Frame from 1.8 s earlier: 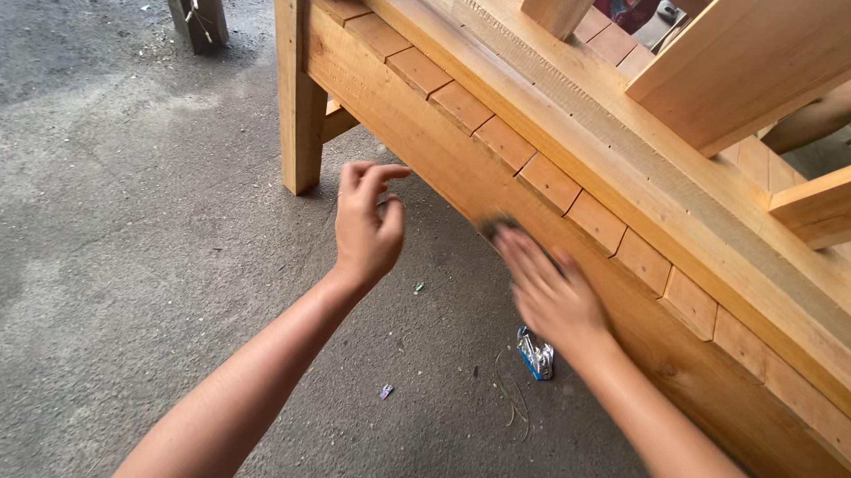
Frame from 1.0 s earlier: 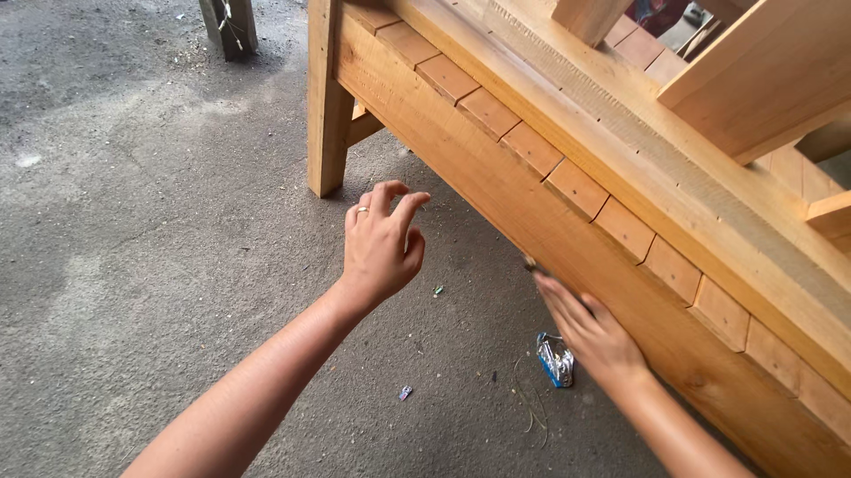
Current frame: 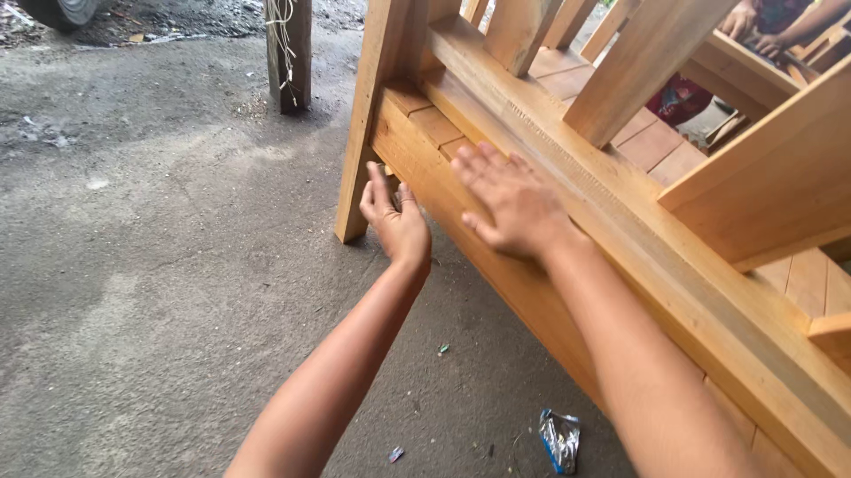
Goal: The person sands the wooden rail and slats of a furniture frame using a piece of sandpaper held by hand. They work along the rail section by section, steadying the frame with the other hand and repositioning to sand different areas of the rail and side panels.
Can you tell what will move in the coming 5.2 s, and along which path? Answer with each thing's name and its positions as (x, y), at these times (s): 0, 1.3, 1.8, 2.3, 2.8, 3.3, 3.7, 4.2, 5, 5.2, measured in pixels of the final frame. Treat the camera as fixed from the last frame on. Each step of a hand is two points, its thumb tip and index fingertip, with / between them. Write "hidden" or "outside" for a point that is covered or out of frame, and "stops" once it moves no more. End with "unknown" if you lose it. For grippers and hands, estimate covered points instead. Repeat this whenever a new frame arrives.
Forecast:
dark folded sandpaper: (391, 187) (434, 135) (491, 205) (437, 138) (448, 182) (422, 172) (390, 150) (408, 172) (414, 159) (412, 163)
left hand: (405, 188)/(371, 166) (450, 160)/(433, 129) (491, 205)/(474, 167) (447, 161)/(429, 131) (451, 186)/(427, 160) (430, 178)/(402, 159) (408, 166)/(384, 153) (408, 169)/(387, 153) (423, 168)/(403, 144) (424, 173)/(401, 148)
right hand: (470, 217)/(456, 166) (518, 190)/(493, 143) (519, 192)/(497, 144) (528, 190)/(506, 149) (525, 186)/(503, 147) (525, 184)/(503, 146) (526, 184)/(504, 146) (524, 184)/(503, 146) (526, 188)/(506, 150) (525, 189)/(506, 153)

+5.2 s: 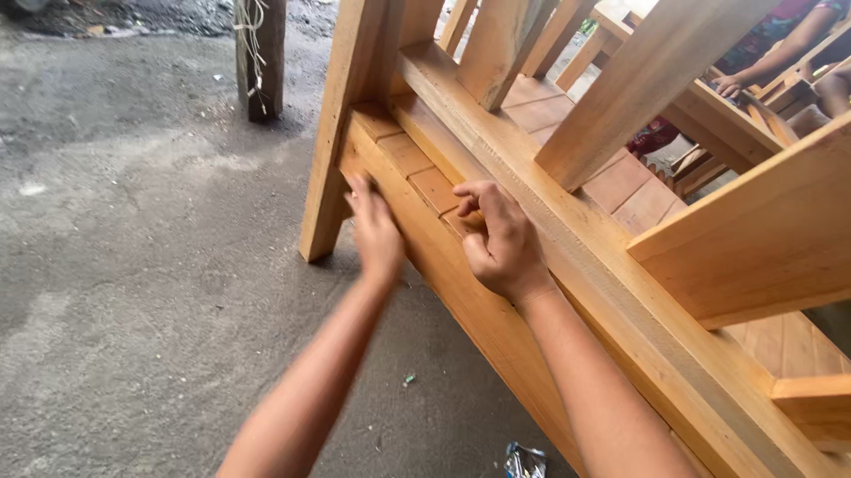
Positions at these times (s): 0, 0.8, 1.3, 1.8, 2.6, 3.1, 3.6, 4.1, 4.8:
dark folded sandpaper: (371, 189) (363, 186) (382, 198) (413, 233) (375, 201) (362, 187) (367, 172) (378, 149) (375, 145)
left hand: (383, 199)/(360, 172) (376, 208)/(357, 187) (387, 220)/(371, 189) (401, 224)/(390, 190) (376, 206)/(361, 179) (371, 205)/(351, 182) (375, 186)/(360, 160) (383, 183)/(370, 147) (380, 176)/(367, 139)

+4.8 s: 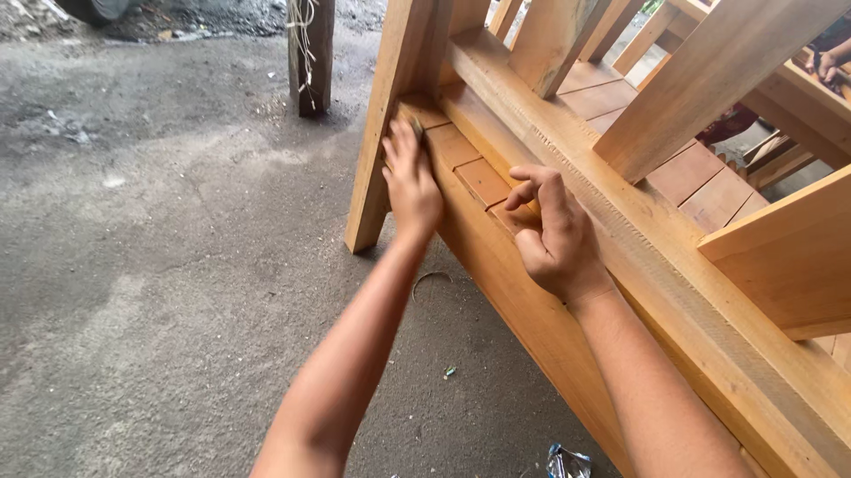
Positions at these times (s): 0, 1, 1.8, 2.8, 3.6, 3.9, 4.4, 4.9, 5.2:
dark folded sandpaper: (418, 133) (445, 208) (426, 185) (488, 271) (477, 267) (476, 257) (511, 295) (512, 272) (501, 243)
left hand: (422, 165)/(409, 127) (444, 227)/(432, 191) (433, 207)/(419, 176) (482, 278)/(476, 238) (474, 276)/(466, 238) (478, 287)/(470, 246) (499, 293)/(497, 248) (502, 287)/(505, 241) (496, 266)/(490, 220)
right hand: (536, 223)/(520, 175) (543, 230)/(525, 177) (542, 235)/(524, 179) (547, 236)/(531, 186) stops

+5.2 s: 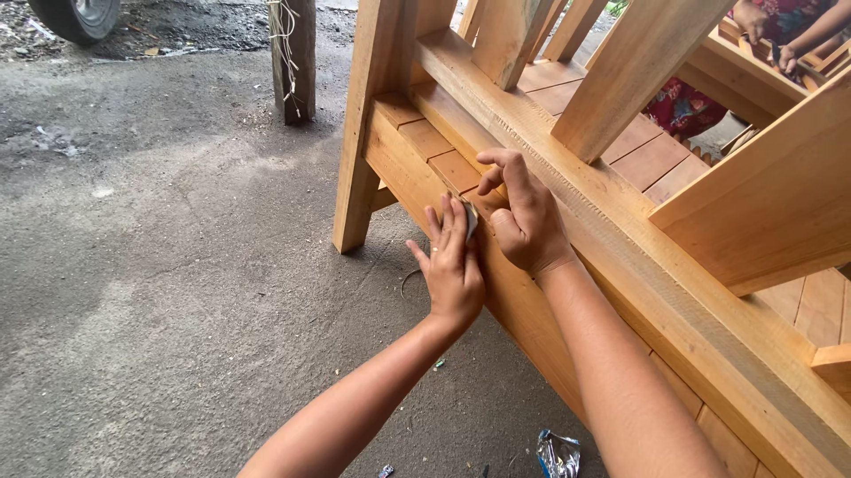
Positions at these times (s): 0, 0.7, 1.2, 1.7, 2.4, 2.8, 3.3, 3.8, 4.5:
dark folded sandpaper: (469, 223) (447, 265) (440, 232) (442, 213) (436, 211) (451, 215) (437, 190) (467, 233) (373, 170)
left hand: (467, 245)/(458, 201) (437, 238)/(436, 231) (436, 202)/(409, 198) (441, 189)/(412, 197) (480, 251)/(441, 210) (482, 252)/(456, 213) (474, 234)/(446, 194) (497, 267)/(473, 228) (414, 191)/(390, 178)

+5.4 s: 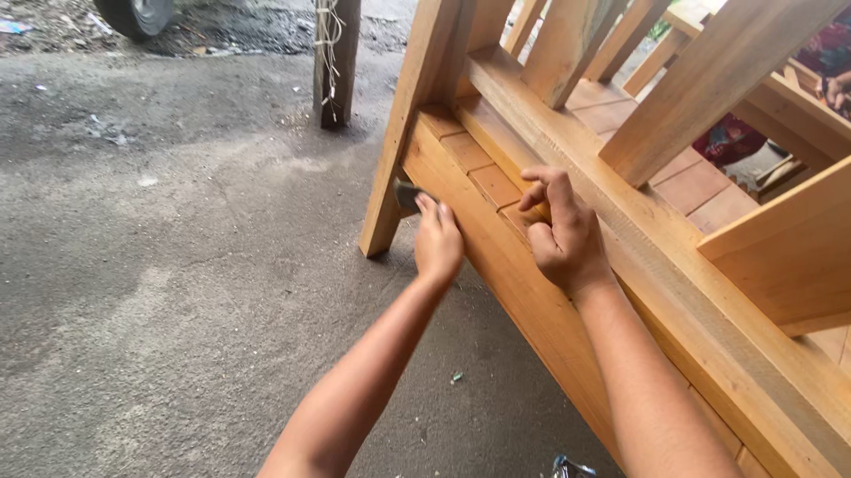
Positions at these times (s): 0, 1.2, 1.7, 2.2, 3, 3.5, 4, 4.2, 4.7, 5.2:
dark folded sandpaper: (412, 198) (416, 157) (449, 233) (442, 207) (409, 165) (423, 180) (442, 201) (419, 161) (441, 196) (412, 158)
left hand: (440, 193)/(418, 182) (434, 165)/(418, 162) (457, 233)/(444, 201) (445, 216)/(432, 183) (422, 194)/(408, 176) (429, 201)/(415, 177) (443, 203)/(429, 174) (430, 197)/(414, 174) (441, 195)/(428, 163) (427, 189)/(414, 166)

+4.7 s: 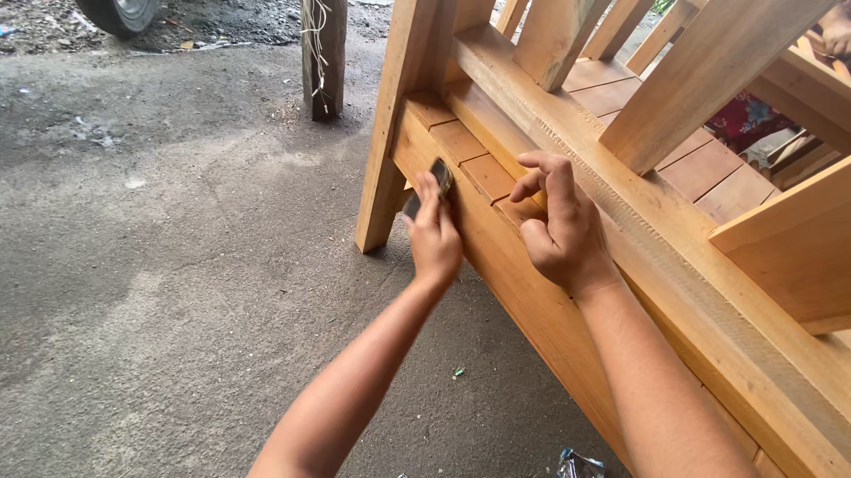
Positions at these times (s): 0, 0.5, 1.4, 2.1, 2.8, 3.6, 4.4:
dark folded sandpaper: (432, 187) (401, 148) (430, 193) (427, 193) (440, 186) (435, 183) (409, 169)
left hand: (431, 185)/(417, 152) (418, 179)/(403, 156) (429, 195)/(414, 168) (429, 198)/(413, 169) (444, 179)/(430, 147) (442, 193)/(436, 152) (423, 204)/(410, 188)
right hand: (542, 217)/(530, 162) (540, 218)/(528, 164) (523, 216)/(499, 165) (528, 216)/(501, 164) (537, 219)/(509, 170) stops

